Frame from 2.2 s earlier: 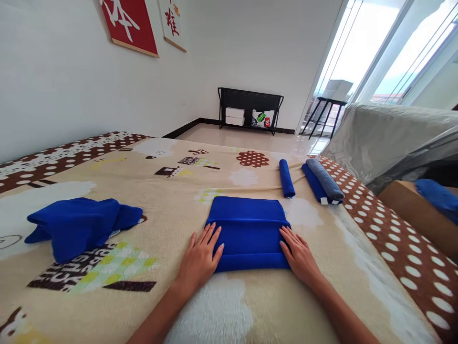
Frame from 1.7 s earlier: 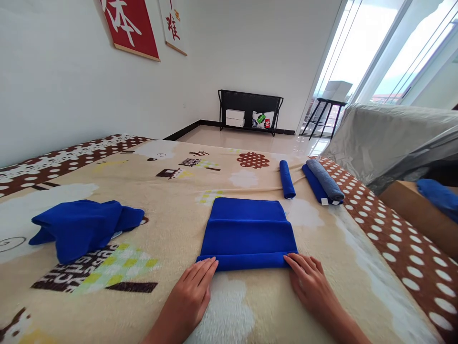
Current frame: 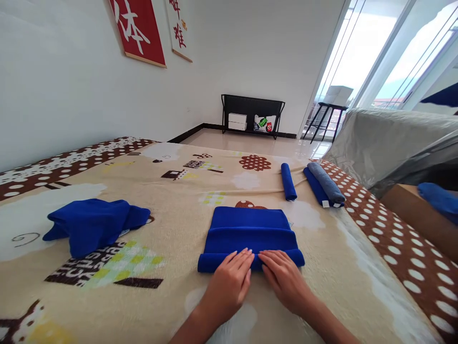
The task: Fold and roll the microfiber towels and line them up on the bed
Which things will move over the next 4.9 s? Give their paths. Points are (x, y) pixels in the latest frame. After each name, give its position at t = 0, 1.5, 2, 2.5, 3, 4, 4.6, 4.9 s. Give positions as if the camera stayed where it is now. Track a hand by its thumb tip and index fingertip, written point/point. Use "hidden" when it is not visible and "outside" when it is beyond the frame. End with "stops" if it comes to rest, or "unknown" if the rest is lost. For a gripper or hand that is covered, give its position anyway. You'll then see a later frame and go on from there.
blue microfiber towel: (250, 239) (250, 239) (251, 238) (249, 247) (249, 244) (249, 243) (249, 249) (248, 244)
left hand: (246, 270)/(255, 252) (226, 242)/(225, 228) (213, 274)/(225, 257) (216, 260)/(224, 261) (224, 257)/(224, 239) (210, 277)/(225, 258) (217, 261)/(228, 259) (247, 267)/(254, 251)
right hand: (268, 266)/(259, 253) (286, 240)/(283, 229) (293, 269)/(280, 257) (286, 263)/(281, 263) (284, 253)/(279, 239) (292, 268)/(280, 253) (283, 260)/(277, 262) (267, 265)/(255, 252)

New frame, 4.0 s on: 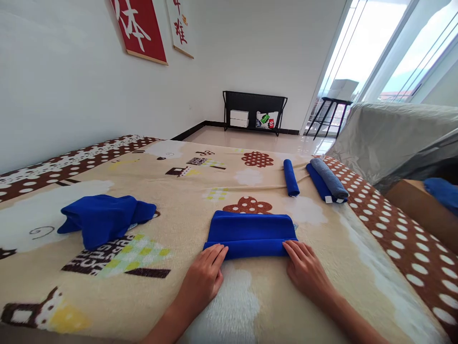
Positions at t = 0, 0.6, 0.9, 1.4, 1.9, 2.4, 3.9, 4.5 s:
blue microfiber towel: (252, 236) (251, 243) (251, 237) (252, 237) (252, 239) (253, 238) (251, 237) (286, 244)
left hand: (214, 268)/(229, 250) (221, 253)/(232, 251) (250, 259)/(257, 243) (253, 248)/(255, 234) (226, 238)/(227, 226) (219, 259)/(232, 242) (219, 239)/(222, 225) (263, 292)/(260, 265)
right hand: (294, 260)/(282, 245) (285, 252)/(280, 254) (269, 257)/(258, 244) (261, 249)/(254, 235) (288, 243)/(285, 231) (288, 255)/(277, 244) (285, 245)/(279, 228) (302, 224)/(307, 195)

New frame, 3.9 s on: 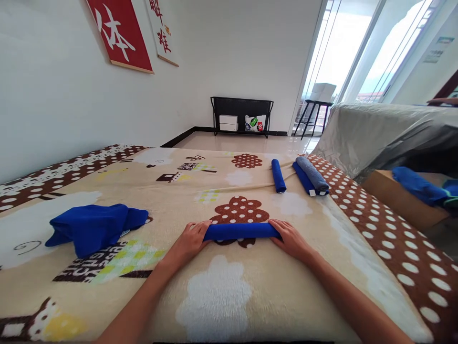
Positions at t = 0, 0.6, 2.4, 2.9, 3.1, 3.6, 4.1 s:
blue microfiber towel: (242, 231) (264, 226) (268, 171) stops
blue microfiber towel: (94, 226) (94, 226) (94, 226) (94, 226) (94, 226) (95, 230) (197, 261)
left hand: (212, 237)/(215, 224) (254, 278)/(251, 255) unknown
right hand: (274, 237)/(268, 221) (263, 201)/(268, 181) (267, 169)/(266, 164) (269, 200)/(266, 192) (279, 224)/(268, 216) (298, 244)/(286, 233) (256, 268)/(265, 269)

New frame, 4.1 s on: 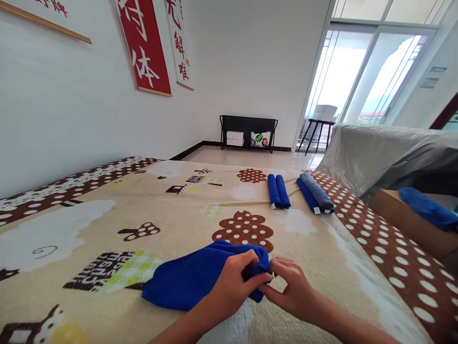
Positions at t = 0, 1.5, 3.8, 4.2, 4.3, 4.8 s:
blue microfiber towel: (204, 273) (246, 251) (242, 305) (241, 307) (241, 307) (245, 260)
left hand: (271, 275)/(255, 277) (156, 225)/(159, 210) (134, 264)/(134, 259) unknown
right hand: (261, 285)/(270, 287) (313, 241)/(309, 239) (360, 268)/(360, 274) (354, 266)/(357, 274) (350, 261)/(353, 270) (327, 229)/(330, 234)

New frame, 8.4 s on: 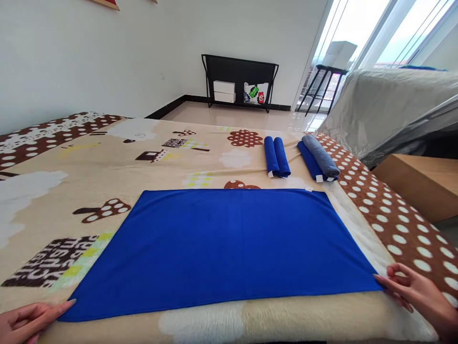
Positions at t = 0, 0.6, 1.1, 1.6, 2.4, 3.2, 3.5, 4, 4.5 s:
right hand: (379, 278)/(391, 281) (271, 254)/(256, 237) (292, 202)/(286, 193) (319, 199)/(314, 191) (247, 205)/(242, 194) (282, 201)/(278, 190) (304, 201)/(298, 191) (327, 200)/(324, 190) (254, 263)/(244, 238)

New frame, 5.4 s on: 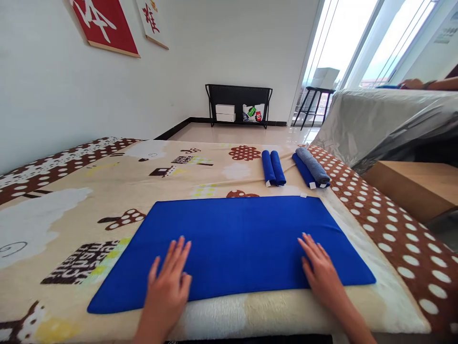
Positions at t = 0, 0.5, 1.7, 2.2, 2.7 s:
left hand: (183, 268)/(192, 241) (233, 269)/(243, 243) (171, 225)/(172, 211) (240, 212)/(241, 201) (166, 209)/(160, 201)
right hand: (306, 258)/(298, 239) (261, 266)/(251, 242) (316, 219)/(311, 208) (245, 218)/(239, 206) (314, 205)/(313, 197)

